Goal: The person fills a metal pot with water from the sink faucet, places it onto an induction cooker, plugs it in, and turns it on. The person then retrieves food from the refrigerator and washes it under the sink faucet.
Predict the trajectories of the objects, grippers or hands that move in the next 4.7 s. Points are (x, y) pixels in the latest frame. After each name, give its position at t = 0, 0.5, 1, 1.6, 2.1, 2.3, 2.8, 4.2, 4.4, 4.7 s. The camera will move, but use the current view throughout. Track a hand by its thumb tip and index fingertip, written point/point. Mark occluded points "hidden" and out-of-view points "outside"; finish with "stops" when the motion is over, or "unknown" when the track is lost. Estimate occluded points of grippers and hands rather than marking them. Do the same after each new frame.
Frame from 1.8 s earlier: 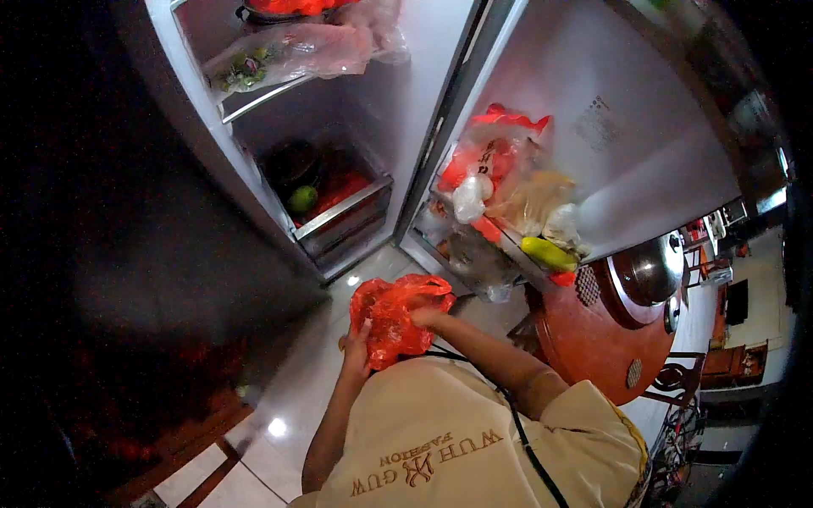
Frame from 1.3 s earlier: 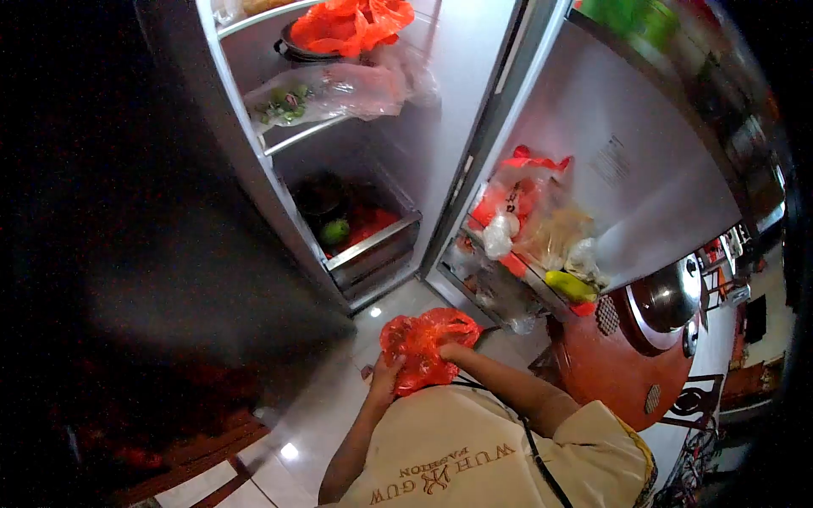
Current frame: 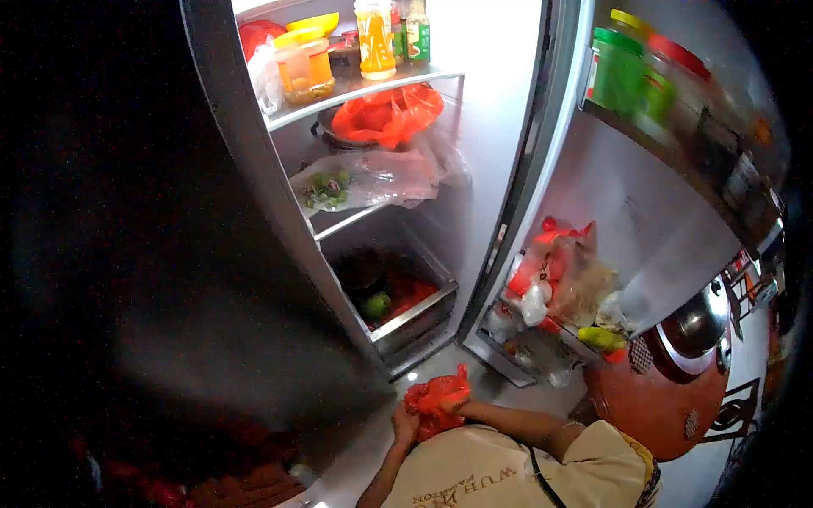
red plastic bag: (436, 401) (435, 399) (423, 396) (409, 388) (405, 378) (410, 375) (409, 332) (407, 272) stops
dark clump of dried seaweed: hidden hidden (447, 373) (443, 354) (446, 381) (443, 382) (427, 331) (445, 408) (447, 412) (468, 419)
left hand: (419, 406)/(413, 402) (418, 400)/(414, 401) (409, 398)/(401, 396) (402, 402)/(394, 395) (397, 393)/(393, 385) (405, 392)/(402, 383) (409, 397)/(410, 396) (433, 399)/(447, 391) (437, 403)/(451, 397) (455, 415)/(468, 407)
right hand: (432, 405)/(421, 403) (432, 390)/(426, 388) (437, 381)/(437, 369) (439, 352)/(435, 353) (445, 383)/(441, 383) (439, 383)/(435, 383) (425, 330)/(424, 325) (438, 415)/(442, 397) (440, 422)/(447, 400) (465, 426)/(471, 404)

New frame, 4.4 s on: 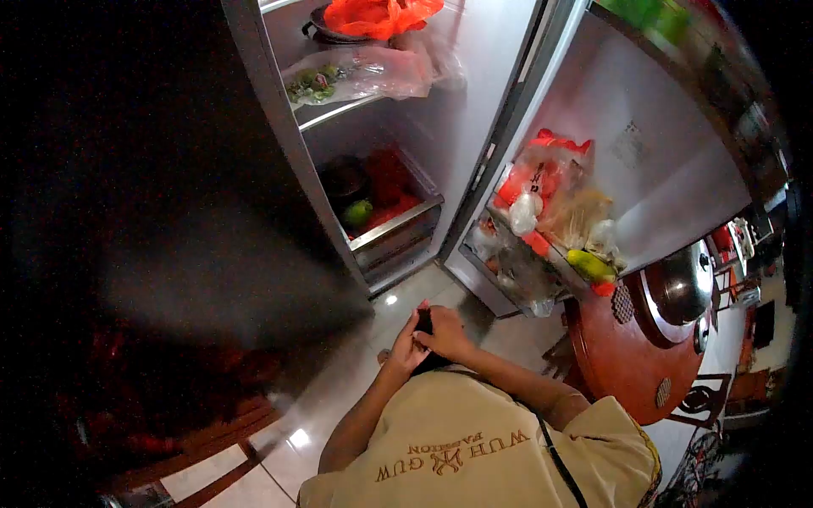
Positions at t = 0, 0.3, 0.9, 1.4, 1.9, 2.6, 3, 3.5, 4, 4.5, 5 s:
dark clump of dried seaweed: (423, 324) (445, 334) (463, 377) (452, 410) (458, 474) outside outside outside outside outside hidden
refrigerator door with shelves: (622, 152) (622, 152) (620, 147) (626, 141) (659, 172) (568, 220) (538, 306) hidden hidden hidden hidden
left hand: (413, 313)/(428, 308) (431, 328)/(446, 321) (448, 370)/(458, 362) (435, 404)/(444, 396) (441, 473)/(453, 461) outside outside outside outside outside unknown
right hand: (416, 334)/(424, 309) (442, 339)/(450, 316) (576, 291)/(571, 290) (600, 307)/(602, 299) (581, 365)/(578, 356) (421, 310)/(418, 292) (385, 427)/(380, 417) (317, 462)/(320, 457) outside outside outside

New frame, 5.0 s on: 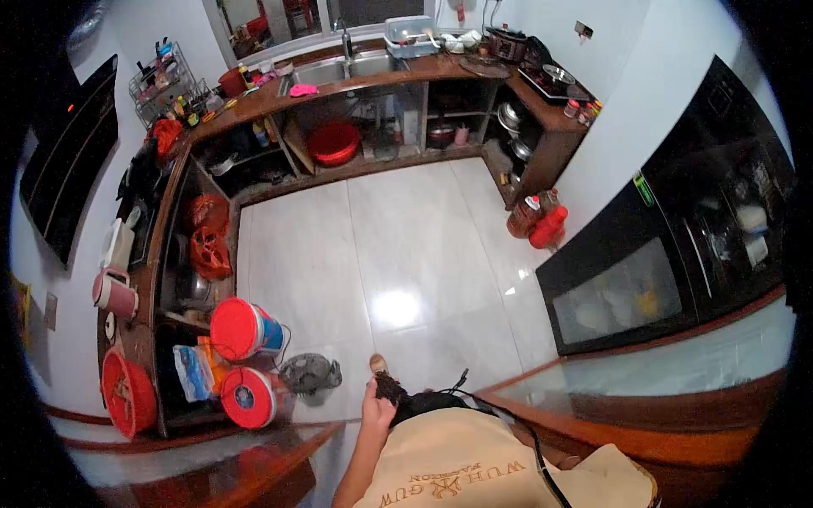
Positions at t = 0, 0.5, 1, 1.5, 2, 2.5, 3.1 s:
dark clump of dried seaweed: (389, 389) (353, 246) (351, 161) (356, 105) (348, 77) (346, 57) (341, 48)
left hand: (372, 380)/(378, 375) (341, 236)/(347, 233) (341, 154)/(346, 154) (355, 102)/(355, 104) (346, 75)/(345, 76) (346, 56)/(343, 58) (342, 46)/(337, 47)
right hand: (494, 418)/(497, 418) (450, 353)/(454, 357) (445, 243)/(448, 246) (416, 145)/(416, 145) (403, 94)/(406, 97) (364, 46)/(365, 47) (360, 49)/(362, 49)

